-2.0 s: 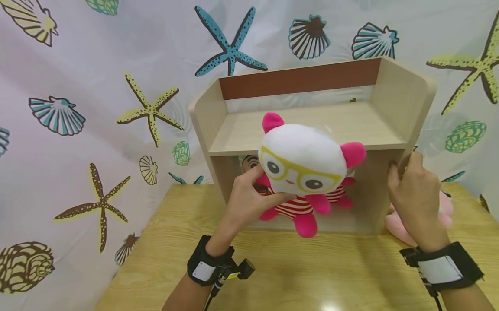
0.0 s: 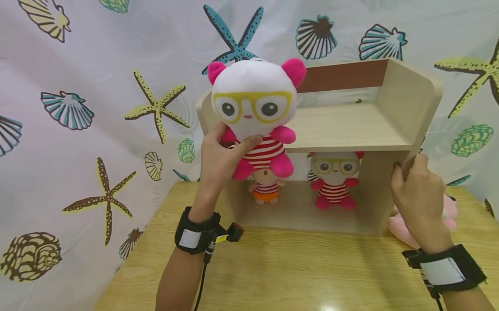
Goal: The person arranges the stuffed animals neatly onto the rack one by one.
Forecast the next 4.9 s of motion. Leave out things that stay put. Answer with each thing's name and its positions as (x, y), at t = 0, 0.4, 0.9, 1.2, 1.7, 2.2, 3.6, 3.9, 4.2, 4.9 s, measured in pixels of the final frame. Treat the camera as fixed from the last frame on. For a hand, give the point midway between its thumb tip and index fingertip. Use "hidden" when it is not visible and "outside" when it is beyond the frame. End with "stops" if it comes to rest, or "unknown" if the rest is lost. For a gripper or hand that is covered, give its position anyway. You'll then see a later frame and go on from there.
panda plush with yellow glasses: (257, 119) (253, 110) (252, 98) (252, 93) (253, 89) (255, 87) (259, 81) (257, 81) stops
left hand: (253, 129) (251, 120) (251, 110) (252, 106) (252, 102) (254, 98) (257, 91) (254, 91) stops

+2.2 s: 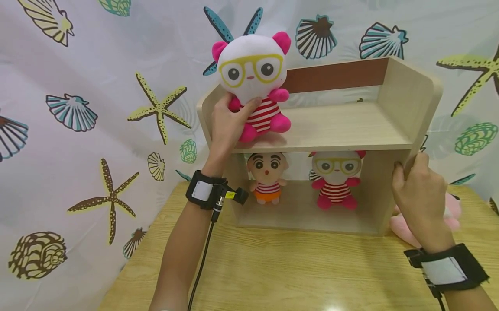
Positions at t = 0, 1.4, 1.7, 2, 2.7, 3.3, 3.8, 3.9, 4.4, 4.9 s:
left hand: (254, 98) (257, 92) (254, 91) (252, 93) (252, 91) (251, 93) (248, 94) (247, 94) (240, 96) (237, 97)

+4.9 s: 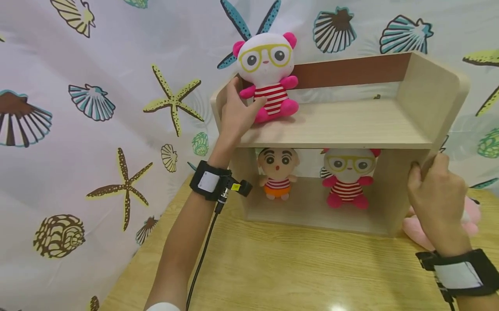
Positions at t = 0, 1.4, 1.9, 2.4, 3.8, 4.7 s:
left hand: (251, 91) (223, 116) (220, 141) (228, 148) (238, 155) (239, 154)
right hand: (415, 164) (416, 163) (416, 164) (416, 163) (420, 162) (438, 178)

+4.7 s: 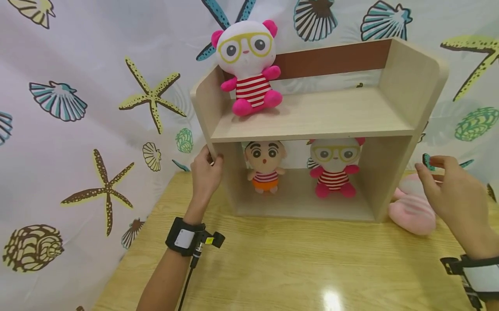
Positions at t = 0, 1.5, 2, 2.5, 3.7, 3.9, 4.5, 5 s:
pink frog plush: (416, 205) (421, 198) (426, 201) (422, 199) (450, 174) (460, 169) (485, 161) hidden
right hand: (418, 164) (421, 205) (421, 207) (415, 207) (433, 181) (438, 175) (445, 157) (452, 152)

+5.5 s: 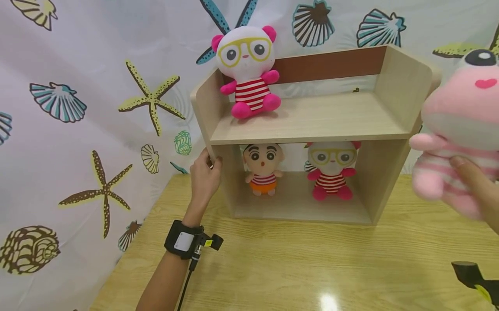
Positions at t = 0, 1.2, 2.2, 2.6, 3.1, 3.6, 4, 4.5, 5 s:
pink frog plush: (463, 133) (410, 86) (382, 68) (375, 65) (370, 64) (368, 62) stops
right hand: (441, 144) (392, 113) (367, 81) (359, 76) stops

